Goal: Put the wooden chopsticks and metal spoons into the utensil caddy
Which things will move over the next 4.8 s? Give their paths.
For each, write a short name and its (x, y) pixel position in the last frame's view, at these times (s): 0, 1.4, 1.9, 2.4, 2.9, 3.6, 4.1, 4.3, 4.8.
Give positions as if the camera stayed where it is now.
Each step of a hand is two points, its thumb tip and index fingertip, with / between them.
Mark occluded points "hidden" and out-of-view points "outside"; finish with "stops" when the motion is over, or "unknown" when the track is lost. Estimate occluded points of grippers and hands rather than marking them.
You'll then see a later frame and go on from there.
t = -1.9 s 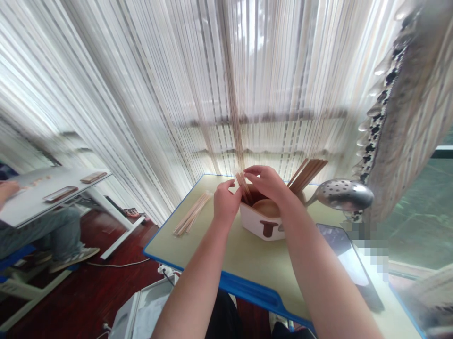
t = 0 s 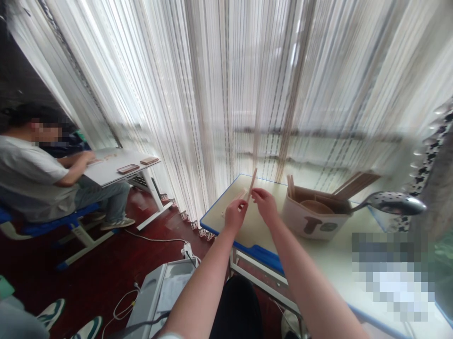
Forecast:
light wooden chopstick: (251, 186) (294, 184) (293, 184) (293, 184) hidden hidden hidden hidden hidden
light wooden chopstick: hidden hidden hidden hidden hidden (238, 201) (243, 200) (245, 200) (258, 211)
left hand: (246, 204)/(247, 202) (294, 171)/(291, 171) (292, 172)/(287, 168) (293, 174)/(287, 169) (248, 192)/(246, 189) (229, 208)/(227, 207) (228, 209)/(227, 208) (228, 209)/(228, 208) (235, 213)/(229, 202)
right hand: (254, 191)/(251, 190) (301, 189)/(295, 190) (300, 191)/(296, 194) (299, 192)/(295, 194) (282, 188)/(279, 187) (235, 209)/(234, 209) (239, 211)/(239, 211) (244, 211)/(244, 212) (267, 228)/(266, 231)

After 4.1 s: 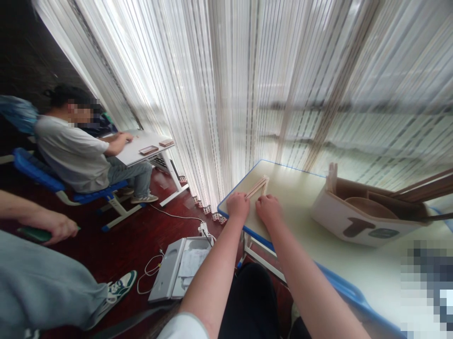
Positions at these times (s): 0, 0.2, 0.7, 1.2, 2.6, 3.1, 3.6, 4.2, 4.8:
light wooden chopstick: (265, 189) (268, 190) (284, 203) (374, 218) (359, 177) (364, 179) (370, 184) (353, 192) (352, 191)
left hand: (247, 198)/(246, 196) (247, 198)/(247, 196) (256, 203)/(250, 191) (366, 231)/(367, 221) (396, 167)/(385, 168) (399, 173)/(381, 169) (402, 169)/(392, 167) (367, 186)/(363, 189) (364, 185)/(361, 187)
right hand: (260, 201)/(260, 201) (266, 202)/(266, 203) (296, 225)/(293, 228) (439, 234)/(415, 230) (383, 210)/(372, 208) (370, 202)/(362, 201) (371, 206)/(363, 208) (393, 216)/(380, 202) (392, 218)/(378, 208)

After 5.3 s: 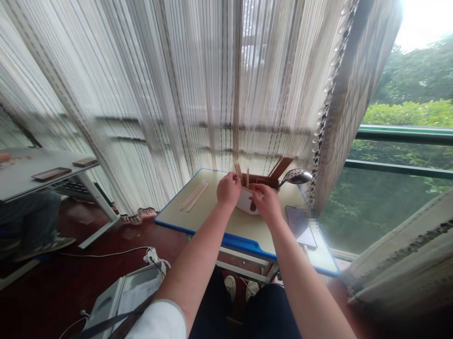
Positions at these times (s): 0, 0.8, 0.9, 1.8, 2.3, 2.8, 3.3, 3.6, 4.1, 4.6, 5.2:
light wooden chopstick: hidden (194, 196) (195, 195) (205, 196) (204, 194) (235, 196) (255, 166) (250, 161) (247, 169) (248, 175) (247, 179)
left hand: (238, 178)/(237, 176) (183, 203)/(183, 200) (183, 203)/(185, 202) (189, 202)/(189, 203) (192, 196)/(192, 196) (232, 185)/(236, 187) (255, 154)/(254, 155) (251, 152)/(250, 153) (249, 155)/(246, 149) (251, 161)/(251, 158) (247, 169)/(246, 163)
right hand: (257, 191)/(253, 187) (194, 203)/(194, 200) (192, 204)/(194, 204) (210, 208)/(212, 210) (212, 210)/(210, 209) (238, 213)/(235, 210) (265, 187)/(259, 182) (254, 180)/(252, 176) (251, 180)/(249, 182) (250, 183)/(249, 183) (251, 184)/(249, 184)

